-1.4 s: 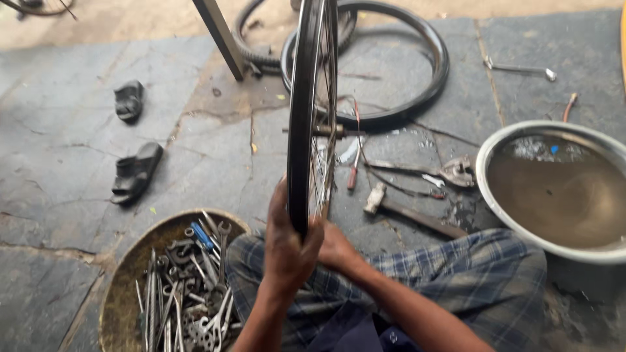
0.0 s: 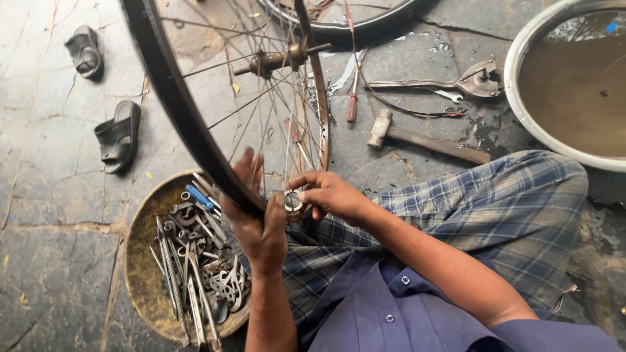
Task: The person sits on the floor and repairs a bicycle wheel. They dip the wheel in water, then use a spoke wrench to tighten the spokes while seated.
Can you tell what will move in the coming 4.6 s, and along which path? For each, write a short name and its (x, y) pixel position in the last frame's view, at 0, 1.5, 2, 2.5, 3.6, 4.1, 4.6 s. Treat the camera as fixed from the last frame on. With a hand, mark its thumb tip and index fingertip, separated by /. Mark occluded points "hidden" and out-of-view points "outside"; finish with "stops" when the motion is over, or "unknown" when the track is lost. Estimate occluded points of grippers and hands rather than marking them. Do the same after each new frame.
spoked bicycle wheel: (259, 73) (252, 92) (252, 91) (253, 90) (249, 80) (255, 71) (262, 73)
round metal spoke wrench: (292, 201) (302, 201) (300, 202) (301, 202) (301, 199) (302, 197) (304, 194)
left hand: (278, 193)/(235, 166) (291, 222)/(280, 186) unknown
right hand: (303, 195)/(290, 190) (303, 195)/(300, 191) (296, 197)/(305, 194) (303, 202)/(292, 193) (303, 189)/(299, 189) (304, 189)/(296, 191) (302, 186)/(300, 182)

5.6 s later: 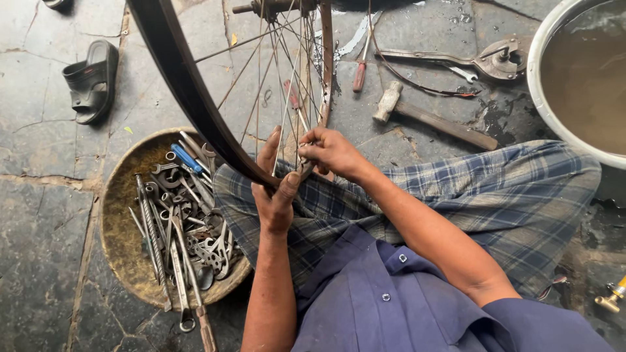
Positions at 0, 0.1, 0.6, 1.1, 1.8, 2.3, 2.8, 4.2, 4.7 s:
spoked bicycle wheel: (259, 44) (259, 44) (232, 40) (240, 16) (247, 14) (250, 7) (248, 11) (259, 16) (242, 8)
round metal spoke wrench: (304, 154) (304, 154) (295, 157) (294, 155) (288, 171) (286, 168) (287, 163) (291, 177) (274, 175)
left hand: (297, 178)/(275, 136) (294, 179)/(273, 136) (279, 178)/(260, 140) (282, 173)/(259, 140) (285, 182)/(248, 145) (286, 175)/(257, 143) (284, 172)/(254, 140) (289, 180)/(299, 174) (273, 174)/(286, 165)
right hand: (301, 149)/(303, 146) (295, 155)/(305, 147) (298, 157)/(286, 152) (298, 157)/(284, 149) (298, 173)/(279, 171) (297, 165)/(274, 159) (284, 166)/(291, 160) (286, 163)/(279, 163) (282, 170)/(261, 155)

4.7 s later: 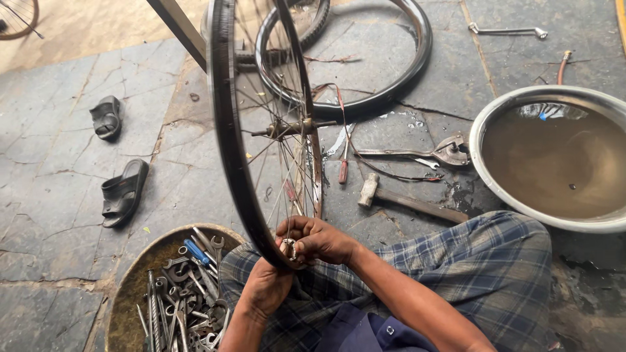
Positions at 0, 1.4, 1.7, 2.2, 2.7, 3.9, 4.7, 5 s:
spoked bicycle wheel: (279, 129) (293, 146) (300, 143) (291, 135) (278, 127) (282, 110) (286, 146) (283, 147)
round metal spoke wrench: (290, 248) (325, 253) (319, 249) (310, 244) (297, 258) (302, 224) (342, 226) (341, 224)
left hand: (289, 248)/(299, 241) (321, 217)/(288, 186) (317, 220)/(283, 186) (295, 223)/(261, 183) (264, 227)/(232, 200) (210, 68)/(196, 43) (262, 151)/(238, 134) (271, 153)/(241, 137)
right hand: (297, 245)/(280, 231) (325, 239)/(322, 243) (315, 234)/(308, 238) (307, 245)/(305, 237) (293, 272)/(295, 252) (295, 226)/(301, 222) (337, 218)/(334, 215) (336, 222)/(332, 215)

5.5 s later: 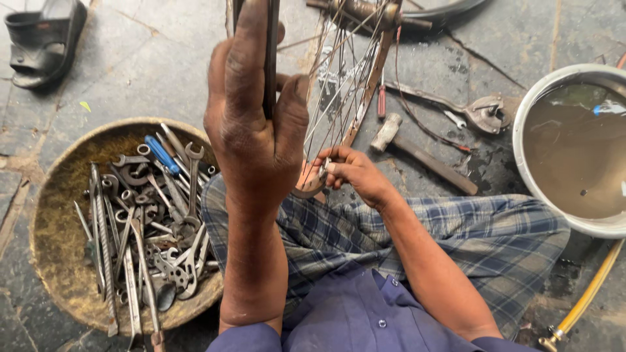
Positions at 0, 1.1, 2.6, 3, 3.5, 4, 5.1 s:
spoked bicycle wheel: (333, 44) (395, 15) (384, 90) (426, 90) (427, 84) (425, 92) (404, 104)
round metal spoke wrench: (326, 168) hidden hidden hidden (351, 241) (353, 251) hidden
left hand: (299, 79)/(255, 22) (354, 107)/(348, 40) (353, 219)/(362, 208) (332, 244)/(343, 231) (349, 255)/(353, 254) (361, 267)/(370, 258) (358, 272)/(330, 207)
right hand: (331, 170)/(322, 160) (321, 172)/(327, 163) (345, 234)/(338, 248) (360, 239)/(357, 249) (368, 239)/(367, 245) (374, 242)/(359, 223) (371, 271)/(352, 244)

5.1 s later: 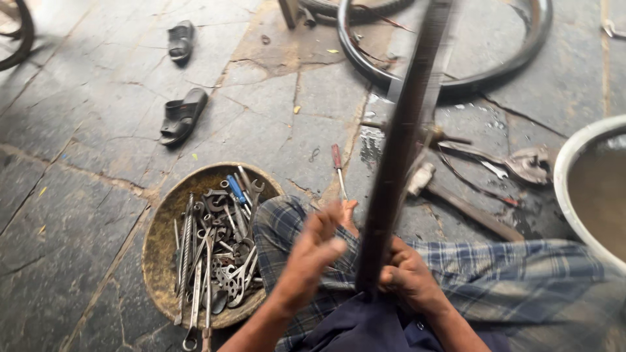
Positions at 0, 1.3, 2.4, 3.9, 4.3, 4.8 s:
spoked bicycle wheel: (406, 135) (438, 123) (367, 75) (374, 69) (344, 75) (342, 79)
round metal spoke wrench: hidden hidden (368, 172) (391, 201) (377, 204) (315, 203)
left hand: (358, 255)/(345, 211) (469, 216)/(458, 135) (380, 39)/outside (333, 111)/(325, 60) (283, 128)/(263, 96) (277, 167)/(258, 143)
right hand: (382, 273)/(369, 252) (403, 254)/(398, 249) (359, 189)/(357, 172) (393, 194)/(390, 188) (376, 199)/(376, 192) (315, 200)/(308, 190)

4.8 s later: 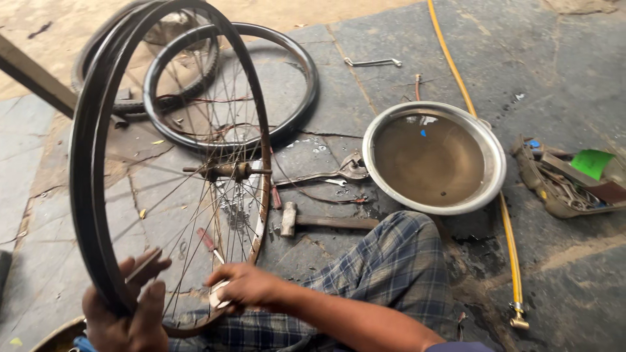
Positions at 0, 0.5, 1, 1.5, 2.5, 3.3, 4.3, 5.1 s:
spoked bicycle wheel: (201, 170) (192, 167) (215, 168) (224, 185) (222, 193) (243, 166) (213, 165) (220, 172)
round metal spoke wrench: (220, 294) (223, 293) (245, 258) (246, 279) (229, 284) hidden hidden hidden
left hand: (157, 283)/(123, 267) (143, 295)/(121, 274) (177, 272)/(148, 252) (195, 263)/(165, 242) (202, 265)/(171, 245) (245, 247)/(217, 227) (227, 228)/(202, 220) (235, 233)/(208, 224)
right hand: (219, 292)/(208, 284) (214, 287)/(211, 287) (243, 258)/(237, 250) (244, 279)/(234, 272) (229, 278)/(224, 274) (242, 264)/(240, 258) (245, 278)/(233, 270) (243, 286)/(237, 271)

